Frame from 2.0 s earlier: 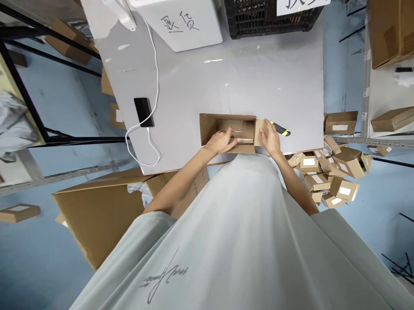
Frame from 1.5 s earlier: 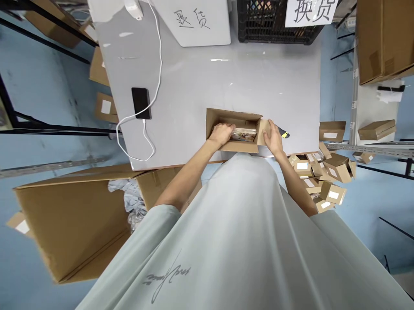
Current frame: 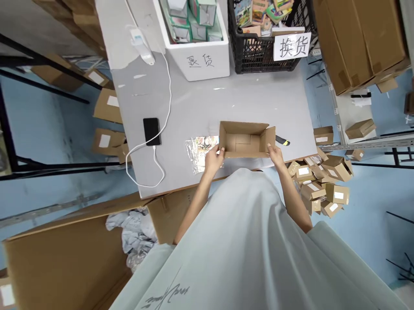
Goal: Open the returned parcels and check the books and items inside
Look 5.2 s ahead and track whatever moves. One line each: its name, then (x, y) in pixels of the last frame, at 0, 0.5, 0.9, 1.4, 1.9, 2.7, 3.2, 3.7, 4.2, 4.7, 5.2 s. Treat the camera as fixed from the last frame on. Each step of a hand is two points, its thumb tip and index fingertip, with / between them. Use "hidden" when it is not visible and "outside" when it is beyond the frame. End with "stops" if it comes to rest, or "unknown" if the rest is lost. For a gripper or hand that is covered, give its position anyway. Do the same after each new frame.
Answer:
small open cardboard box: (246, 140) (299, 118) (307, 121) stops
book with orange and blue title: (206, 152) (206, 152) (206, 152) (207, 150) (208, 151) (224, 151) (236, 151) (236, 154) (232, 147) (237, 141) (244, 155)
math book with green title: hidden hidden hidden hidden hidden hidden hidden hidden (230, 158) (226, 149) (220, 137)
clear plastic sleeve: (202, 152) (202, 152) (202, 152) (204, 151) (207, 152) (223, 152) (234, 151) (234, 155) (230, 146) (235, 140) (244, 155)
clear plastic sleeve: hidden hidden hidden hidden hidden hidden hidden hidden (230, 157) (226, 148) (220, 135)
left hand: (227, 146)/(225, 145) (273, 106)/(273, 110) (282, 112)/(280, 115) (218, 147)/(214, 146) (208, 158)/(202, 154) unknown
right hand: (267, 142)/(265, 147) (316, 134)/(308, 133) (322, 134)/(315, 133) (291, 129)/(285, 127) (219, 155)/(221, 155) (236, 156)/(237, 153) (247, 155)/(248, 150) (246, 158)/(247, 156) (242, 156)/(243, 150) (251, 145)/(247, 144) (257, 151)/(252, 153)

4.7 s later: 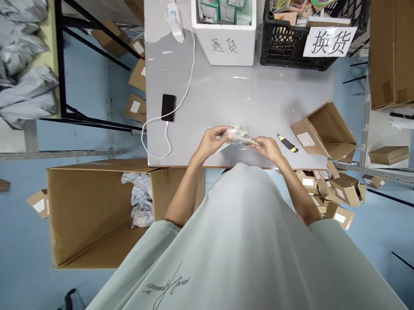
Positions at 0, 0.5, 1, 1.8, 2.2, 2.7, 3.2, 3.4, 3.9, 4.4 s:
book with orange and blue title: (241, 137) (245, 152) (249, 131) (236, 136) (238, 137) (241, 138) (240, 145) (238, 141) (239, 142) (232, 151)
math book with green title: (226, 143) (224, 132) stops
clear plastic sleeve: (239, 136) (245, 152) (252, 130) (235, 134) (234, 135) (236, 135) (239, 141) (237, 139) (241, 139) (244, 144)
clear plastic sleeve: (226, 142) (223, 130) stops
left hand: (231, 137)/(228, 129) (238, 153)/(236, 143) (234, 128)/(240, 131) (233, 145)/(232, 134) (240, 150)/(236, 138) (243, 147)/(241, 138) (233, 147)/(235, 138) (231, 144)/(232, 135) (230, 144)/(232, 134) (221, 151)/(224, 141)
right hand: (252, 145)/(249, 142) (258, 152)/(253, 153) (260, 142)/(262, 147) (261, 136)/(265, 132) (224, 149)/(227, 137) (233, 143)/(232, 144) (265, 121)/(264, 128) (261, 127)/(261, 130) (255, 135)/(258, 141) (286, 112)/(280, 121)

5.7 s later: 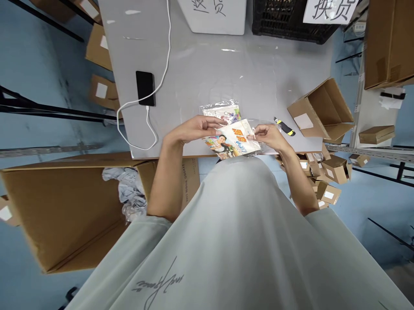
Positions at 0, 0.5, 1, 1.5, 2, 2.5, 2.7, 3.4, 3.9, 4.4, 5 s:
book with orange and blue title: (233, 139) (237, 136) (244, 133) (271, 127) (267, 130) (262, 132) stops
clear plastic sleeve: (236, 139) (235, 137) (223, 132) (209, 113) (233, 124) (280, 135) (308, 131) (310, 113) (315, 104) hidden hidden
clear plastic sleeve: (221, 112) (221, 112) (221, 112) (221, 112) (221, 112) (221, 112) (221, 112) (221, 112) (220, 116) (220, 120) (230, 112)
left hand: (222, 136)/(223, 125) (216, 127)/(215, 126) (203, 121)/(201, 124) (195, 127)/(188, 124) (223, 138)/(222, 125) (271, 118)/(266, 115) (303, 110)/(300, 112) (316, 99)/(318, 95) unknown
right hand: (246, 139)/(254, 138) (249, 133)/(252, 137) (257, 131)/(258, 136) (282, 125)/(283, 132) unknown

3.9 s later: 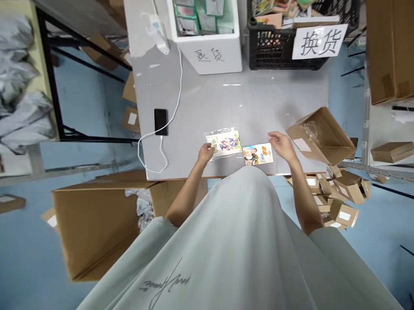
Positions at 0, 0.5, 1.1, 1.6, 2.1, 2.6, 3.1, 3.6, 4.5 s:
math book with green title: (223, 144) (224, 146) (226, 147) (235, 143) (244, 154) (241, 158) (237, 158) (230, 155) (221, 163)
clear plastic sleeve: (222, 143) (223, 144) (227, 144) (232, 142) (245, 152) (242, 157) (240, 155) (230, 153) (231, 159)
right hand: (269, 139)/(268, 136) (233, 145)/(238, 145) (237, 158)/(243, 156) (257, 156)/(264, 147) (231, 157)/(230, 157) (258, 133)/(253, 136) (238, 151)/(241, 155) (246, 145)/(249, 146) (266, 141)/(271, 145)

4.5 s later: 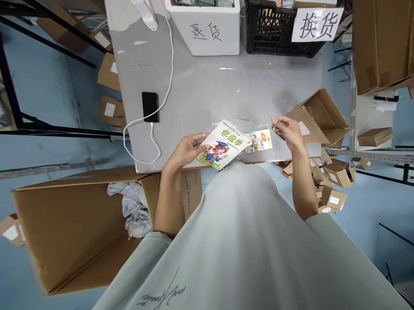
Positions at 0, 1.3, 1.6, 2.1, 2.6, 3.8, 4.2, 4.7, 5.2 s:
math book with green title: (222, 146) (250, 139) (260, 139) (253, 145) (253, 145) (253, 143) (253, 137) (236, 118) (235, 133)
clear plastic sleeve: (234, 139) (221, 139) (213, 132) (271, 121) (329, 124) (322, 108) stops
left hand: (214, 146)/(214, 137) (208, 146)/(205, 139) (192, 141)/(189, 132) (244, 138)/(243, 120) (301, 134)/(305, 135) unknown
right hand: (271, 117)/(276, 123) (268, 135)/(270, 138) (272, 136)/(276, 140) (281, 139)/(279, 126) (296, 145)/(300, 134) (268, 147)/(269, 147) (265, 138)/(266, 139) (261, 99)/(257, 105) (248, 134)/(243, 129)

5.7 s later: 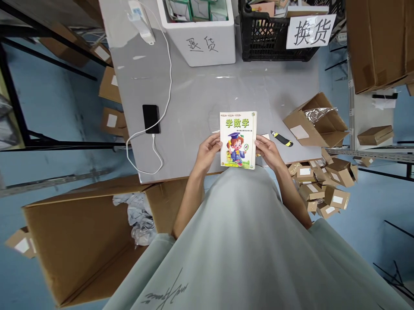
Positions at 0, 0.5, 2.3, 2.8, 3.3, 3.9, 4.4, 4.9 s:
math book with green title: (238, 139) (238, 135) (234, 143) (241, 138) (241, 139) (243, 141) (247, 145) (242, 145)
left hand: (224, 142)/(223, 135) (227, 138)/(225, 130) (231, 145)/(234, 149) (224, 141)/(226, 144) (218, 142)/(225, 146) (231, 140)/(235, 147) (237, 141)/(235, 137) (226, 143)/(231, 142)
right hand: (254, 141)/(247, 137) (256, 137)/(248, 132) (234, 155)/(237, 133) (255, 139)/(250, 141) (257, 139)/(251, 143) (251, 142)/(241, 142) (253, 144)/(244, 144) (262, 135)/(245, 140)

